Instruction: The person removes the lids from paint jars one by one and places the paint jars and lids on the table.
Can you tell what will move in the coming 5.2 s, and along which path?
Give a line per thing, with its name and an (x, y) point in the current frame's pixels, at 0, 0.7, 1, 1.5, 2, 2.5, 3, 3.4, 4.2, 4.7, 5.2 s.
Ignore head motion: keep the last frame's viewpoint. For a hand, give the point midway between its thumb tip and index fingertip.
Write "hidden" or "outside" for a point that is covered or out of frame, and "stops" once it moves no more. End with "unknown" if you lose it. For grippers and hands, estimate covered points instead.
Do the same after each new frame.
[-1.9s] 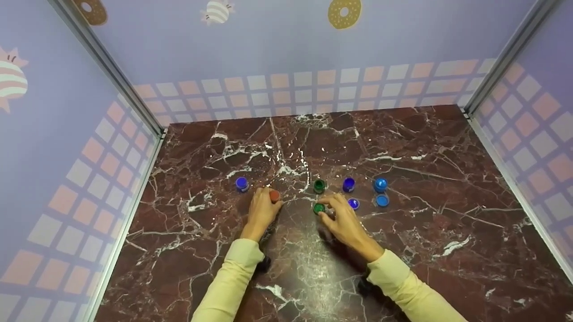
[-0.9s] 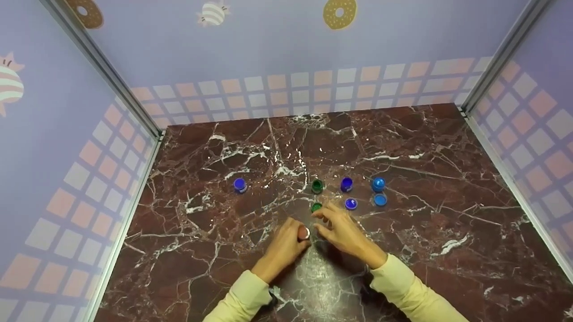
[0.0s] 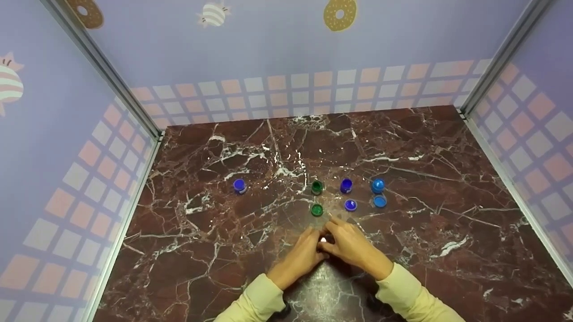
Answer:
right hand: (319, 235) (322, 238) (321, 239) (321, 246) (325, 236) (329, 231) (323, 236) (323, 239) (321, 248) (331, 225) (322, 235)

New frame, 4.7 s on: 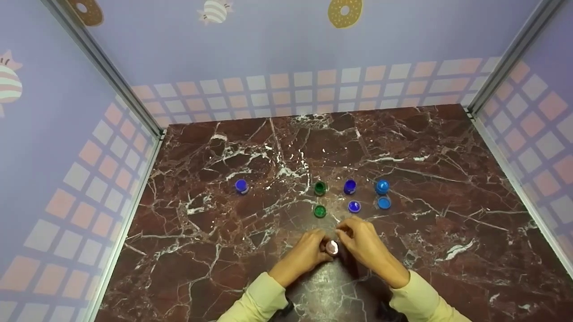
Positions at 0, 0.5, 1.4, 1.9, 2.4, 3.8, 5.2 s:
right hand: (334, 227) (326, 237) (324, 247) (327, 251) (330, 235) (325, 243) (328, 233)

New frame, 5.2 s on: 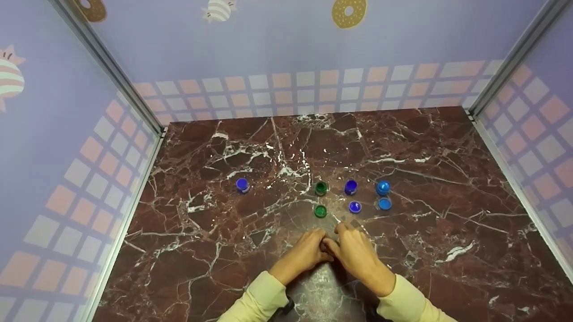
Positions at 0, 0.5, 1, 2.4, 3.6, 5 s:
right hand: (329, 233) (327, 241) (326, 245) (336, 227) (326, 245) (337, 226)

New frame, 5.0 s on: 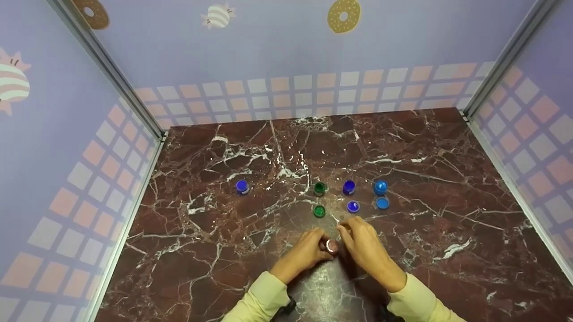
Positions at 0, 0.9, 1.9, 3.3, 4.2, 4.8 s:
orange paint jar: (325, 244) (323, 244) hidden (311, 247) (295, 232) (294, 224)
left hand: (328, 248) (326, 246) (328, 245) (309, 245) (295, 229) (294, 222)
right hand: (336, 224) (327, 241) (324, 248) stops

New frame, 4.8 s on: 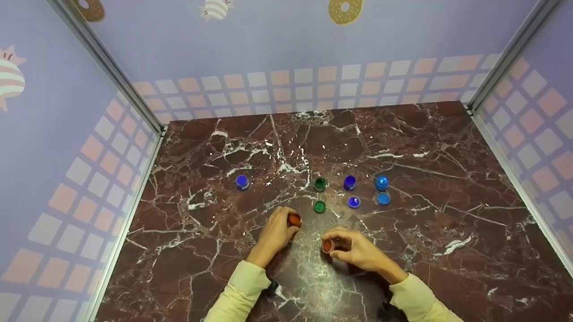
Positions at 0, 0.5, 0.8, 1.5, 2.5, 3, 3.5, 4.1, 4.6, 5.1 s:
orange paint jar: (294, 220) (292, 211) (292, 206) (291, 192) (290, 185) stops
orange jar lid: (328, 246) (327, 245) (327, 245) (326, 248) (324, 246) (319, 235) (314, 229) (307, 215) (300, 210) (295, 208)
left hand: (294, 217) (293, 209) (292, 203) (292, 190) (290, 182) (289, 182) (287, 184) (278, 185) (256, 186) (235, 183)
right hand: (323, 243) (323, 244) (323, 243) (321, 245) (316, 247) (312, 234) (308, 229) (300, 215) (294, 208) (290, 206)

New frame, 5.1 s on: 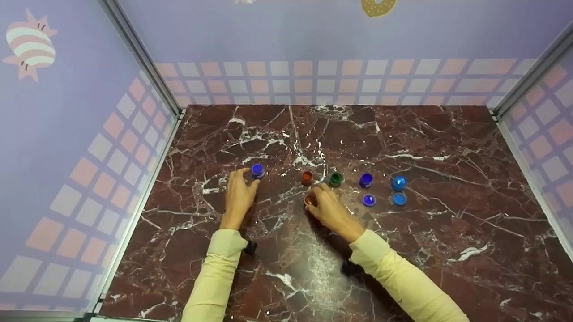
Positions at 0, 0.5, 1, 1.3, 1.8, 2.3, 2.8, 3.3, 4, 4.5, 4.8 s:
indigo paint jar with lid: (257, 170) (257, 170) (257, 170) (258, 169) (257, 170) (257, 173) (264, 188) (277, 209) (307, 233) (327, 238) (338, 239)
left hand: (251, 171) (254, 165) (258, 164) (258, 165) (257, 166) (257, 170) (266, 185) (280, 207) (309, 230) (325, 236) (336, 237)
right hand: (305, 198) (304, 198) (303, 197) (303, 197) (301, 195) (302, 194) (308, 196) (305, 203) (309, 223) (325, 232) (334, 233)

